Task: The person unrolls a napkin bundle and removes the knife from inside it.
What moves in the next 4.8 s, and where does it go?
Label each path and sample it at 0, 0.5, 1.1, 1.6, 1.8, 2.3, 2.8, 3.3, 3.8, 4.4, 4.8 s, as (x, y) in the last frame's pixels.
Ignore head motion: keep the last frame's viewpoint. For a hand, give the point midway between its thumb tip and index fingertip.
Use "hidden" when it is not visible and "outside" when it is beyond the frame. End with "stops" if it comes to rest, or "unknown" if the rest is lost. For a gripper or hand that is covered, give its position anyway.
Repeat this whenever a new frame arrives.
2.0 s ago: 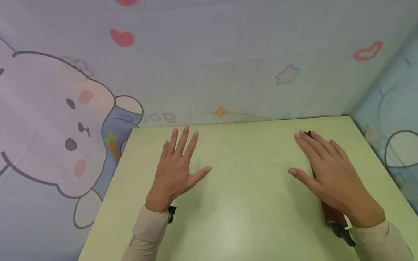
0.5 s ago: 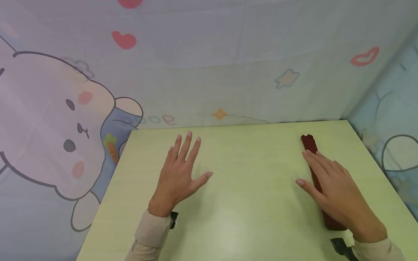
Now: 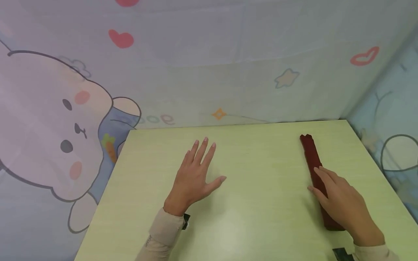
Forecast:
dark red cloth napkin: (318, 179) (318, 179) (318, 179) (318, 179) (318, 179) (322, 184) (321, 183) (322, 182) (324, 186) (325, 190) (325, 190)
left hand: (217, 160) (242, 161) (274, 163) (295, 172) (303, 175) (318, 184) (321, 186) unknown
right hand: (304, 176) (302, 192) (310, 197) (315, 203) (315, 203) (313, 205) (312, 207) (318, 205) (324, 204) (329, 201) (332, 201)

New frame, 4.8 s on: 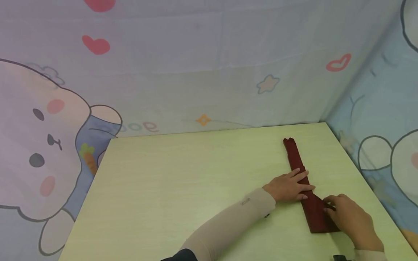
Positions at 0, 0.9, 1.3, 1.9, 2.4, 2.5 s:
dark red cloth napkin: (309, 192) (311, 196) (311, 196) (309, 196) (305, 199) (303, 199)

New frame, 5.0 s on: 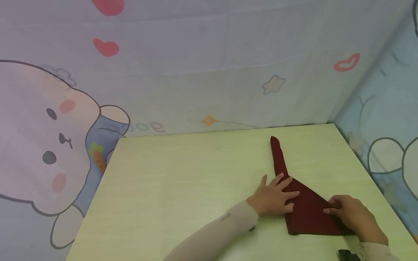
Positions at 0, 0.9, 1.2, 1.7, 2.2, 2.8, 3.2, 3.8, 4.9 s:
dark red cloth napkin: (304, 201) (303, 201) (302, 202) (298, 201) (295, 201) (291, 200) (291, 199) (289, 199) (281, 198)
left hand: (290, 194) (294, 197) (294, 197) (286, 197) (276, 196) (269, 194) (280, 197) (274, 197) (253, 195)
right hand: (316, 206) (312, 202) (312, 203) (311, 204) (311, 203) stops

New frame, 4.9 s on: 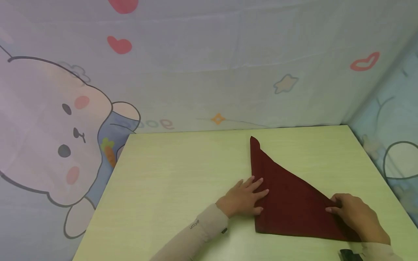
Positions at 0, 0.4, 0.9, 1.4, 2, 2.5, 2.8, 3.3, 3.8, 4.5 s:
dark red cloth napkin: (289, 199) (289, 199) (288, 199) (286, 199) (282, 198) (281, 197) (281, 197) (280, 197) (277, 197) (275, 197)
right hand: (318, 205) (315, 202) (315, 204) (316, 204) (316, 204) (313, 201) (314, 201) (315, 202) (314, 202) (310, 199)

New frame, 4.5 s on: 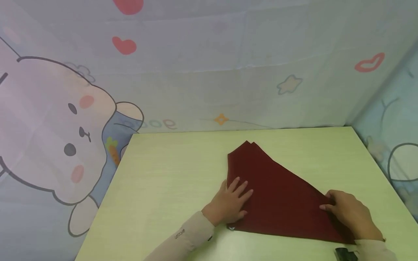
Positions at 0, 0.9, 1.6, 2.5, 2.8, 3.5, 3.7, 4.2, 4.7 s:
dark red cloth napkin: (278, 198) (275, 198) (275, 198) (273, 197) (272, 197) (270, 198) (270, 198) (268, 198) (267, 198)
silver table knife: hidden hidden hidden hidden (217, 191) (214, 192) (213, 192) (208, 192) (208, 192)
left hand: (245, 197) (236, 195) (231, 195) (231, 195) (231, 196) (224, 195) (222, 195) (214, 194) (215, 195)

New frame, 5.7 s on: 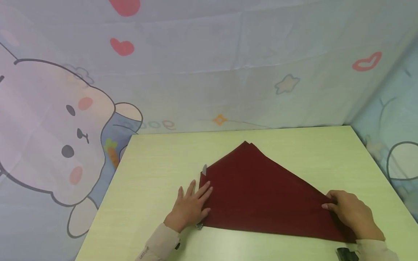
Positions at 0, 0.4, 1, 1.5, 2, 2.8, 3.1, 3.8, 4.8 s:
silver table knife: (202, 192) (200, 192) (196, 191) (195, 191) (193, 192) (183, 192) (184, 192) (184, 192) (175, 193)
left hand: (210, 194) (205, 194) (203, 193) (209, 195) (201, 193) (191, 193) (192, 193) (191, 194) (181, 195)

